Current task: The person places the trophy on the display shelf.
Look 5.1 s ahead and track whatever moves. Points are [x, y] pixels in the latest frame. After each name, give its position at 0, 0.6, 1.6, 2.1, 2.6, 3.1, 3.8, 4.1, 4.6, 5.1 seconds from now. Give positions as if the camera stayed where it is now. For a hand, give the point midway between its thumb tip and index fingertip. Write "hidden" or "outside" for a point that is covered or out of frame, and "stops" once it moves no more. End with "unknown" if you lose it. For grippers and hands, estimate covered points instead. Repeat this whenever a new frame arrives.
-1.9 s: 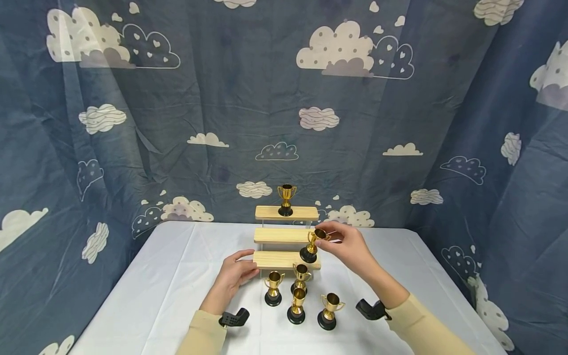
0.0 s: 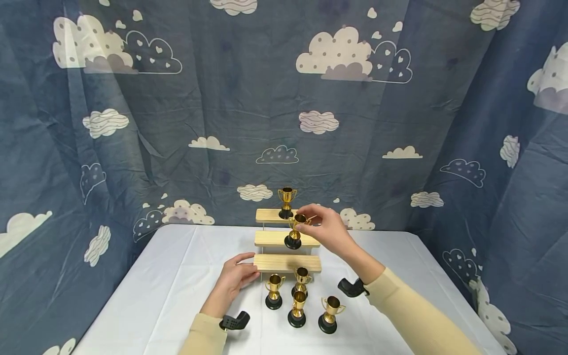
small gold trophy with black base: [296, 232] [290, 226] [280, 224] [277, 226] stops
right hand: [304, 219] [298, 214] [286, 211] [282, 214] [277, 213] [278, 214] [280, 215] [280, 216] [283, 215] [287, 213]

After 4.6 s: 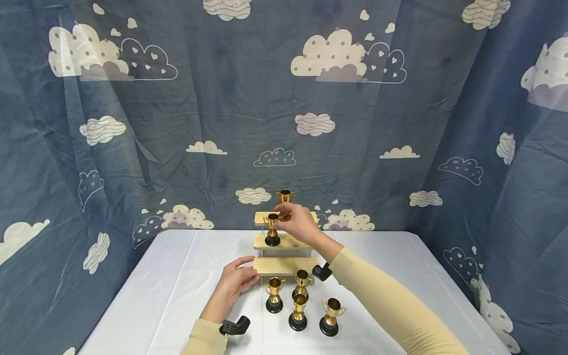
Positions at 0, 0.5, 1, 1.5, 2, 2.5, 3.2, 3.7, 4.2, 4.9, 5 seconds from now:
right hand: [281, 217] [285, 215] [292, 213] [300, 218] [302, 234] [303, 252] [303, 267] [305, 273] [306, 277] stops

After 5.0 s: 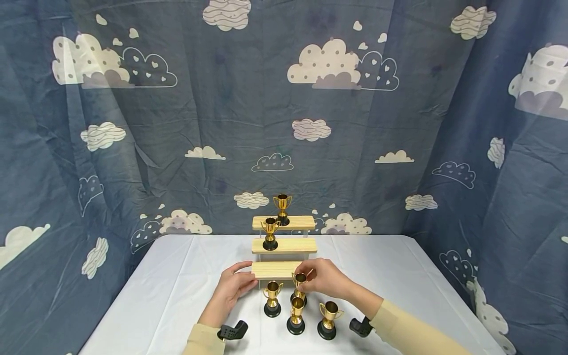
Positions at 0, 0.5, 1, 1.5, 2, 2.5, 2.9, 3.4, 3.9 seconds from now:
small gold trophy with black base: [299, 289] [301, 287] [304, 280] [304, 272] [304, 264] [303, 257] [303, 249] [302, 243] [300, 239]
right hand: [305, 281] [307, 277] [309, 270] [310, 261] [310, 253] [309, 244] [309, 237] [309, 230] [307, 226]

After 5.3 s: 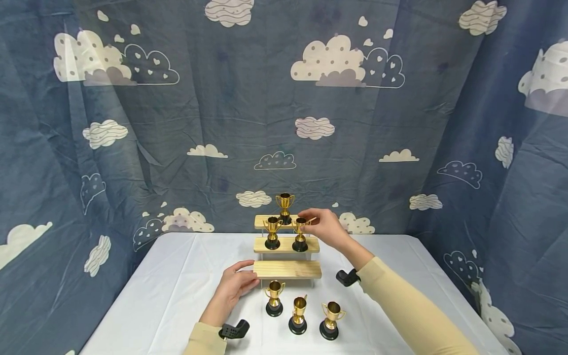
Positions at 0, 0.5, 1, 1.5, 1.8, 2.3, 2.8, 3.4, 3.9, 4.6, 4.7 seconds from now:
right hand: [307, 221] [307, 220] [306, 220] [308, 220] [308, 220] [312, 218] [319, 218] [327, 227] [332, 236] [338, 254] [338, 257]

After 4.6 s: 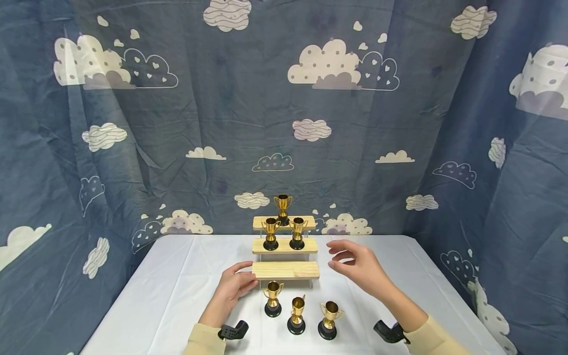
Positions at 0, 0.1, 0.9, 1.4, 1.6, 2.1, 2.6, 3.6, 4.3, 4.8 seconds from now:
small gold trophy with black base: [329, 320] [329, 320] [329, 320] [329, 320] [329, 320] [329, 320] [329, 320] [329, 320] [330, 315] [328, 305]
right hand: [335, 253] [335, 256] [336, 280] [334, 290] [333, 294] [333, 300] [333, 304] [334, 306] [336, 300] [334, 291]

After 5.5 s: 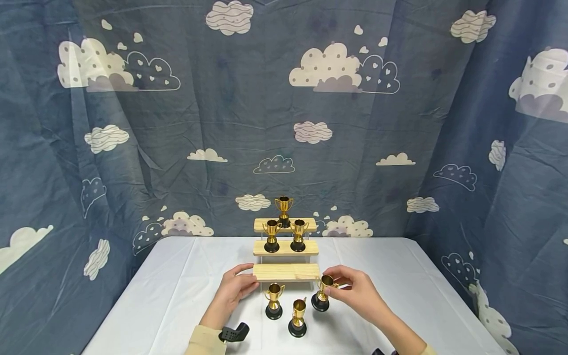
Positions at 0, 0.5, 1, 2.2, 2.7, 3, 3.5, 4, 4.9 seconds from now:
small gold trophy with black base: [323, 293] [320, 284] [313, 276] [289, 260] [280, 256] [278, 252] [270, 253] [267, 256] [266, 260]
right hand: [330, 280] [328, 272] [321, 264] [297, 247] [288, 243] [285, 241] [278, 241] [273, 245] [271, 248]

